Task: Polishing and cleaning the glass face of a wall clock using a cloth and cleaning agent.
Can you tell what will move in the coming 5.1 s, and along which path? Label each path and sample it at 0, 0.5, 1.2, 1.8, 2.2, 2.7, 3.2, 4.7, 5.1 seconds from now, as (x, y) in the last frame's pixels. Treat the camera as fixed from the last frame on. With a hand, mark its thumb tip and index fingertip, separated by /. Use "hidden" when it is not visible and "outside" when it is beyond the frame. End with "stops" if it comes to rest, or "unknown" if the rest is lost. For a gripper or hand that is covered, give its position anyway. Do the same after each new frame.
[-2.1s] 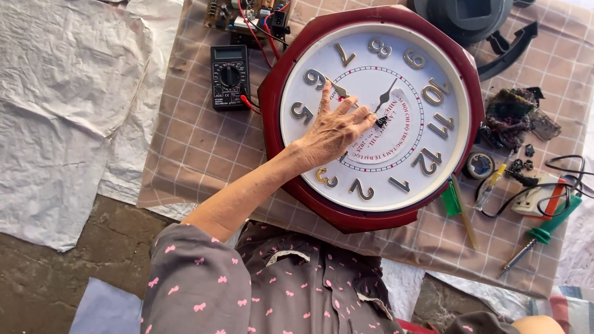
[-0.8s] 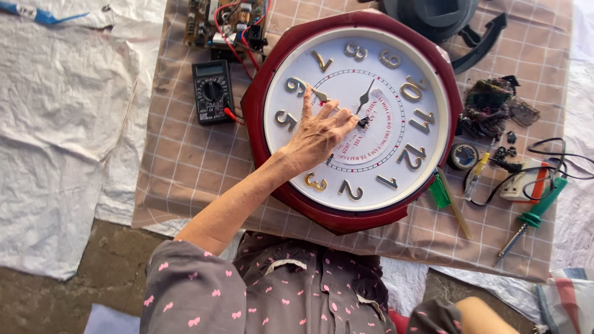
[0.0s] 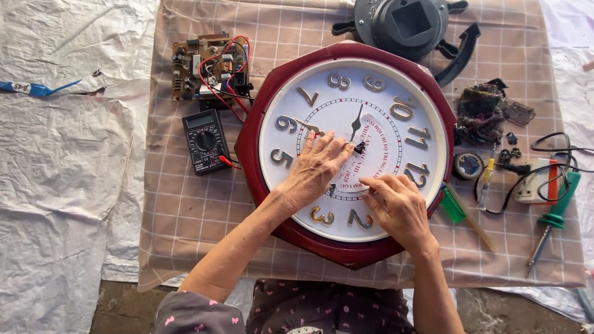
left hand: (327, 167)/(351, 149) (331, 160)/(354, 143) (322, 157)/(356, 146) (321, 157)/(354, 151) (316, 155)/(352, 151) (317, 154)/(356, 147) (318, 158)/(357, 146) (327, 160)/(356, 151) (324, 160)/(355, 151)
right hand: (363, 196)/(360, 179) (375, 230)/(373, 217) (368, 251)/(373, 237) (365, 258)/(363, 250) (376, 260)/(371, 249) (378, 260)/(373, 249) (377, 258)/(372, 248) (377, 257)/(374, 252) (491, 215)/(510, 209)

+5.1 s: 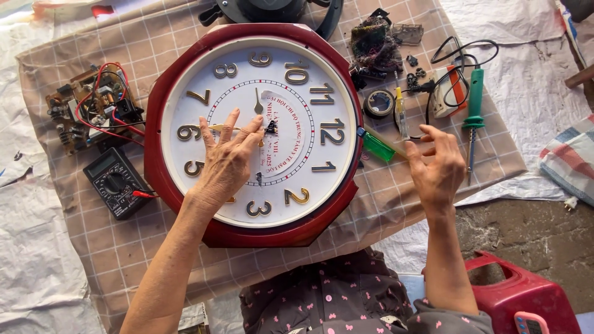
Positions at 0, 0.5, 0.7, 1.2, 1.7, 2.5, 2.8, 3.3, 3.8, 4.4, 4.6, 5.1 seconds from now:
yellow and clear tester screwdriver: (400, 109) (431, 101) (408, 91) (292, 101) (283, 103) (276, 106) (264, 110) (265, 104) (268, 111) (267, 96) (269, 91) (344, 103)
right hand: (409, 140)/(423, 128) (450, 123)/(452, 122) (429, 111)/(441, 110) (307, 84)/(312, 78) (286, 92)/(291, 88) (274, 98)/(277, 96) (259, 106)/(263, 100) (257, 95)/(263, 92) (265, 98)/(272, 95) (266, 84)/(273, 82) (270, 82)/(277, 77) (355, 111)/(361, 109)

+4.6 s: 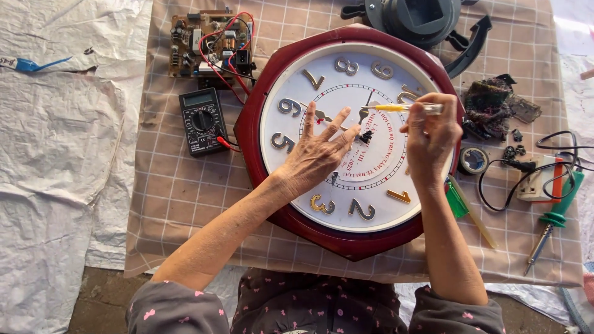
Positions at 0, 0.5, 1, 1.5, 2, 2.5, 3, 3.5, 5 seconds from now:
yellow and clear tester screwdriver: (402, 108) (461, 149) (467, 176) (465, 186) (460, 185) (461, 180) (471, 186) stops
dark multicolored cloth: (487, 109) (487, 109) (487, 109) (487, 109) (487, 109) (487, 109) (487, 109) (486, 106) (407, 142)
left hand: (337, 151)/(352, 139) (331, 152)/(357, 137) (324, 154)/(356, 139) stops
right hand: (418, 102)/(420, 100) (473, 162)/(479, 163) (463, 188)/(476, 190) (460, 196)/(479, 193) (453, 195)/(468, 192) (458, 191)/(467, 188) (475, 189)/(481, 188) (489, 116)/(527, 101) (396, 158)/(421, 132)

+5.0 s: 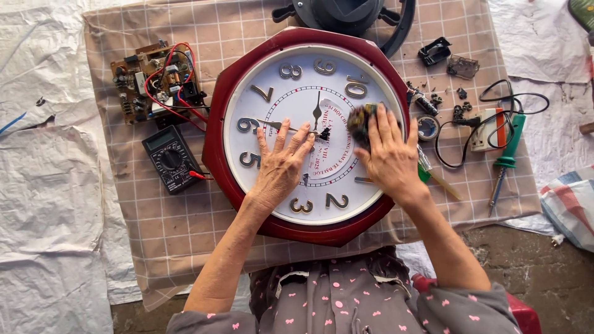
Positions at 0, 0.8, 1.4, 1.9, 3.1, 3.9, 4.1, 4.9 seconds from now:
dark multicolored cloth: (365, 125) (366, 148) (315, 83) (360, 112) (356, 149) (345, 161) (357, 146) (310, 191)
left hand: (291, 160)/(312, 137) (292, 159)/(314, 138) (291, 157)/(313, 135) (293, 159)/(315, 138) (299, 162)/(323, 138) (313, 164)/(331, 146) (314, 165)/(331, 146) (299, 157)/(317, 138)
right hand: (352, 151)/(371, 118) (353, 175)/(375, 141) (311, 92)/(306, 60) (354, 128)/(365, 95) (364, 175)/(382, 149) (366, 186)/(375, 163) (380, 173)/(388, 150) (336, 207)/(324, 194)

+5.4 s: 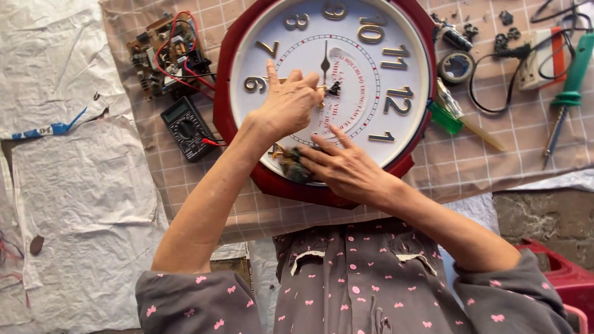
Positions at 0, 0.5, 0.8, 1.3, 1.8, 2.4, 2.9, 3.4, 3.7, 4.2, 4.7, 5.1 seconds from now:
dark multicolored cloth: (296, 164) (303, 164) (373, 102) (370, 99) (297, 58) (239, 76) (241, 75) (260, 50) (263, 44) outside (271, 12) (272, 25)
left hand: (304, 106)/(318, 103) (304, 106)/(320, 94) (301, 106)/(318, 96) (310, 118)/(319, 92) (321, 113)/(322, 95) (326, 116)/(321, 101) (320, 119)/(318, 109) (316, 115)/(313, 102) stops
right hand: (318, 175)/(303, 162) (326, 174)/(308, 161) (387, 116)/(380, 98) (384, 115)/(377, 95) (312, 70)/(300, 63) (248, 73)/(239, 67) (249, 76)/(240, 65) (265, 49)/(262, 41) (270, 43)/(268, 38) outside (288, 24)/(280, 12) (285, 29)/(275, 22)

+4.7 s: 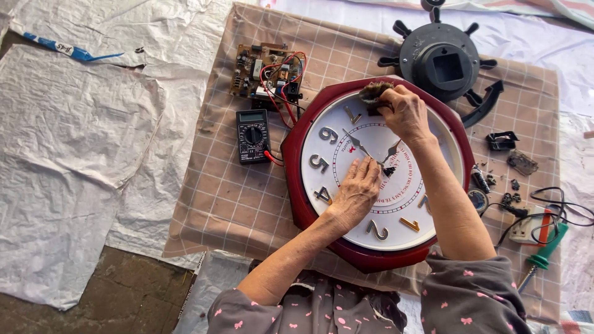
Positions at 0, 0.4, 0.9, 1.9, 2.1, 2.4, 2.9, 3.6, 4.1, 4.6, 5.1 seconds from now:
dark multicolored cloth: (374, 96) (369, 104) (422, 120) (424, 125) (434, 144) (432, 167) (411, 208) (462, 128) (365, 78) (277, 142) (362, 81)
right hand: (380, 110)/(380, 99) (376, 111)/(373, 103) (423, 132)/(426, 127) (431, 134)/(434, 130) (436, 157)/(439, 154) (437, 183)/(437, 177) (422, 224)/(415, 218) (459, 137)/(465, 129) (371, 87)/(370, 82) (287, 151)/(285, 144) (366, 91)/(367, 86)

